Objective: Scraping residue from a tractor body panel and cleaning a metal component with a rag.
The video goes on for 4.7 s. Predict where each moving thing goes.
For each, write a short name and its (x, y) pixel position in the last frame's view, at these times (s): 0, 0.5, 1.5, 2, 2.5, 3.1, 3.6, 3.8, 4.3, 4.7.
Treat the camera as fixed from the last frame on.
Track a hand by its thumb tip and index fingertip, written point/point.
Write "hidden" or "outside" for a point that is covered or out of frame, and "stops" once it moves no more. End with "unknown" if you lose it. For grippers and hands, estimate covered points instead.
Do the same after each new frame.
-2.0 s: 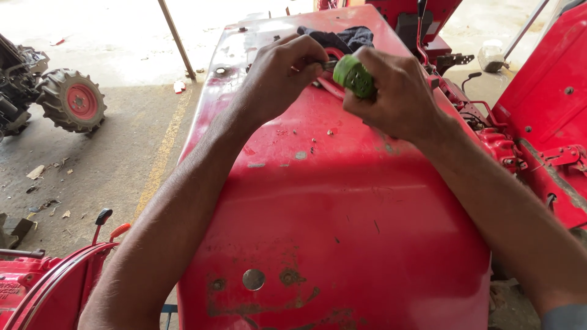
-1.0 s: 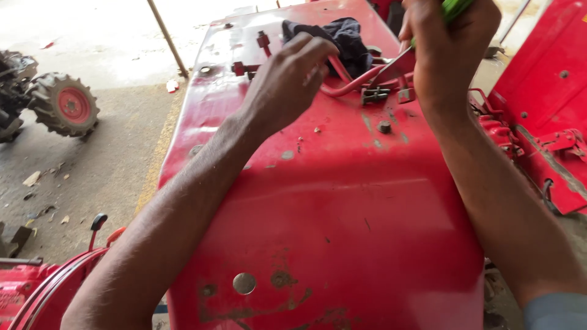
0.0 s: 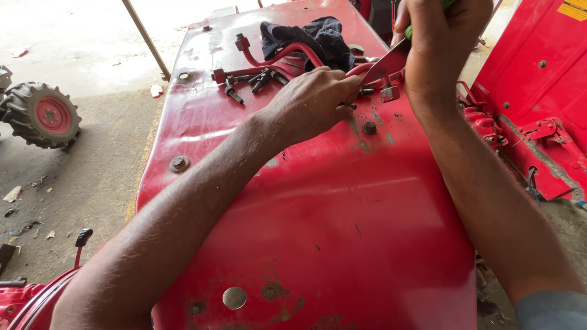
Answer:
green-handled scraper: (410, 33) (397, 36) (356, 50) (342, 69) (340, 73) (338, 73) (344, 53) (344, 62) (336, 84) (332, 85)
dark metal bolt: (350, 106) (316, 106) (298, 116) (299, 118) (297, 116) (293, 114) stops
left hand: (350, 115)/(350, 95) (321, 101)/(321, 96) (285, 111)/(294, 113) (287, 111)/(296, 113) (287, 110)/(296, 112) (287, 109)/(295, 112) (287, 114)/(296, 111) (288, 113)/(296, 112) (285, 112)/(297, 111) (288, 107)/(297, 105)
right hand: outside/(407, 24) outside/(389, 8) (326, 35)/(332, 52) (308, 63)/(319, 69) (302, 76)/(309, 79) (298, 81)/(302, 81) (308, 56)/(316, 64) (307, 62)/(316, 71) (299, 92)/(306, 93) (296, 97)/(303, 96)

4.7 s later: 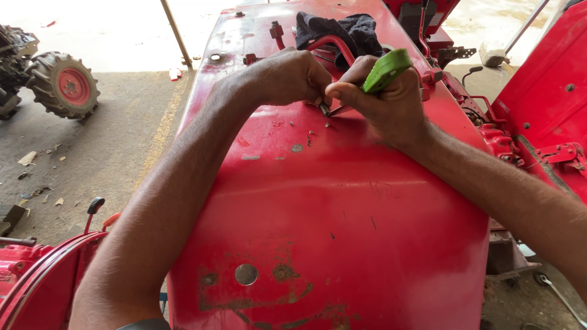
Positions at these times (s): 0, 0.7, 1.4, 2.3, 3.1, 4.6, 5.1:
green-handled scraper: (372, 84) (377, 89) (373, 93) (378, 94) (380, 85) (376, 102) (366, 105)
right hand: (335, 91)/(341, 92) (334, 93)/(340, 95) (333, 96)/(339, 101) (335, 98)/(341, 102) (335, 94)/(338, 103) (331, 103)/(339, 108) (322, 112)/(329, 112)

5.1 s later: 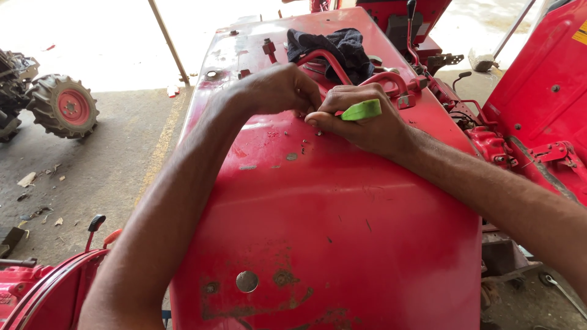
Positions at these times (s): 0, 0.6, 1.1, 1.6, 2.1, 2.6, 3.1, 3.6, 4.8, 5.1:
green-handled scraper: (354, 113) (377, 86) (368, 89) (365, 93) (368, 81) (368, 77) (355, 107) (362, 106) (358, 102) (354, 102)
right hand: (312, 122)/(319, 121) (337, 85)/(339, 95) (329, 92)/(332, 100) (326, 96)/(331, 104) (330, 84)/(332, 94) (328, 81)/(329, 92) (317, 111)/(330, 119) (320, 107)/(329, 115) (318, 110)/(326, 118) (314, 111)/(324, 117)

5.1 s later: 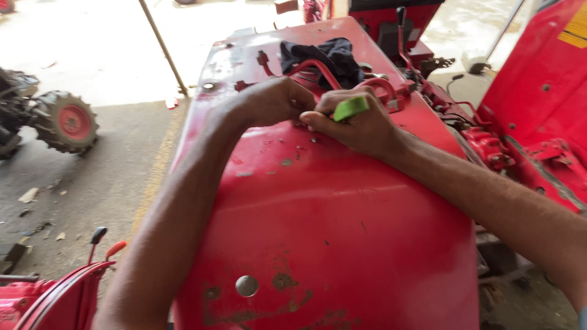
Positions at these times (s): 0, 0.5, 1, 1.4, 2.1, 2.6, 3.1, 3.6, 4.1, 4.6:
green-handled scraper: (343, 112) (363, 95) (356, 98) (368, 92) (450, 51) (451, 54) (421, 64) (381, 84) (367, 93) (363, 97)
dark metal bolt: (310, 127) (311, 123) (312, 126) (288, 105) hidden hidden hidden hidden hidden hidden
dark metal bolt: hidden hidden hidden hidden (369, 104) (363, 114) (331, 121) (324, 124) (321, 125) (316, 124)
left hand: (307, 120)/(311, 119) (302, 120)/(313, 122) (304, 120)/(315, 122) (282, 100)/(291, 95) (345, 104)/(357, 95) (359, 121)/(361, 112) (322, 129)/(317, 123) (316, 128)/(321, 122) (317, 126)/(322, 122) (312, 124)/(320, 122)
right hand: (305, 121)/(315, 127) (325, 95)/(329, 106) (319, 101)/(326, 111) (331, 90)/(336, 104) (421, 23)/(416, 52) (426, 21)/(417, 53) (393, 40)/(392, 65) (345, 75)/(350, 93) (331, 89)/(338, 102) (325, 98)/(331, 108)

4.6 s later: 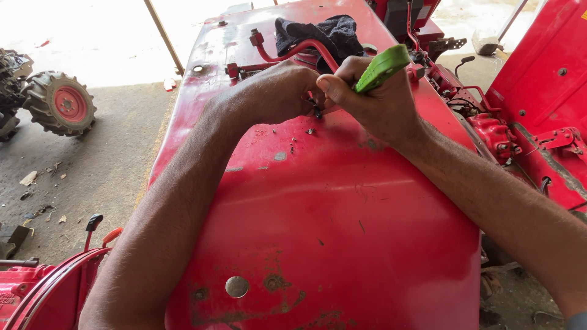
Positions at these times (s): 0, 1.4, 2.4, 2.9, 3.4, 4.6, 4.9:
green-handled scraper: (367, 82) (363, 83) (390, 61) (387, 61) (384, 61) (368, 75) (368, 74)
dark metal bolt: (316, 111) (314, 108) (275, 88) stops
left hand: (312, 111)/(320, 109) (315, 106)/(322, 102) (278, 68)/(286, 60) (282, 47)/(289, 29) (261, 73)/(260, 75) (265, 78)/(261, 77) (264, 45)/(252, 40)
right hand: (326, 83)/(332, 94) (320, 90)/(325, 98) (349, 54)/(357, 75) (345, 53)/(351, 72) (345, 54)/(349, 74) (330, 76)/(336, 93) (330, 73)/(334, 88)

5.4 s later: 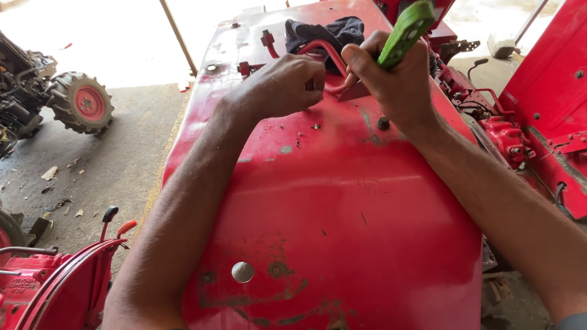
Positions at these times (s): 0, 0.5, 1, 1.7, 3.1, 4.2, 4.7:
green-handled scraper: (388, 59) (389, 59) (372, 72) (363, 82) (367, 71) (378, 55) (378, 55)
dark metal bolt: hidden (314, 107) (317, 110) (316, 110) (319, 109) (316, 78) (307, 64)
left hand: (314, 91)/(309, 88) (302, 112)/(309, 107) (311, 109)/(316, 109) (311, 97)/(319, 99) (309, 101)/(316, 101) (308, 82)/(329, 72) (317, 68)/(316, 71)
right hand: (348, 52)/(355, 72) (350, 51)/(356, 72) (334, 68)/(339, 81) (322, 85)/(328, 92) (327, 77)/(329, 84) (341, 73)/(340, 64) (341, 69)/(343, 65)

